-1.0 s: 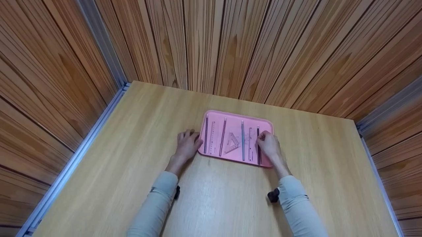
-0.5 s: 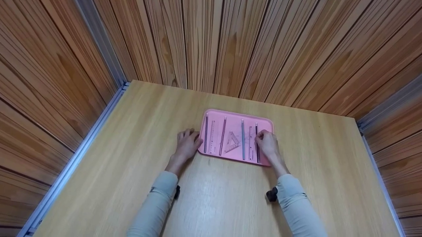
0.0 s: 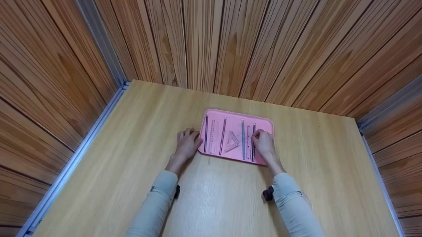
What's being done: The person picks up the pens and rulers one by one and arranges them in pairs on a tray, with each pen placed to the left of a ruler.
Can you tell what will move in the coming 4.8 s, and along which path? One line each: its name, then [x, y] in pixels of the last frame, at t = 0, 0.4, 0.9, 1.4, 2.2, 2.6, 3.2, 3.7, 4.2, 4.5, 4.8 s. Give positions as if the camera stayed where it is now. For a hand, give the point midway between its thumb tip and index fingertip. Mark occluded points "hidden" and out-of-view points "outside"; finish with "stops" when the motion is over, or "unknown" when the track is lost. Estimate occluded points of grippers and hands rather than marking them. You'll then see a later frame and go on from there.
right hand: [256, 137] [255, 137] [258, 137] [263, 144] [270, 159] [280, 170] [293, 186] [297, 193] [297, 196] [297, 192] [296, 189]

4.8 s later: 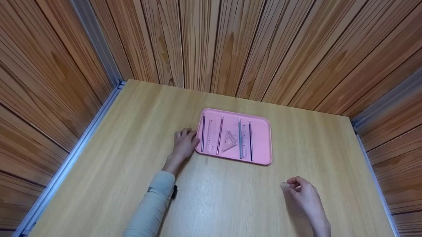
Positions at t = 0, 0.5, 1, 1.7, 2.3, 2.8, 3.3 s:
clear plastic protractor: [290, 196] [287, 193] [282, 176] [274, 156] [265, 148] [263, 146] [262, 146]
right hand: [293, 187] [289, 178] [288, 163] [282, 145] [273, 137] [270, 136] [266, 138]

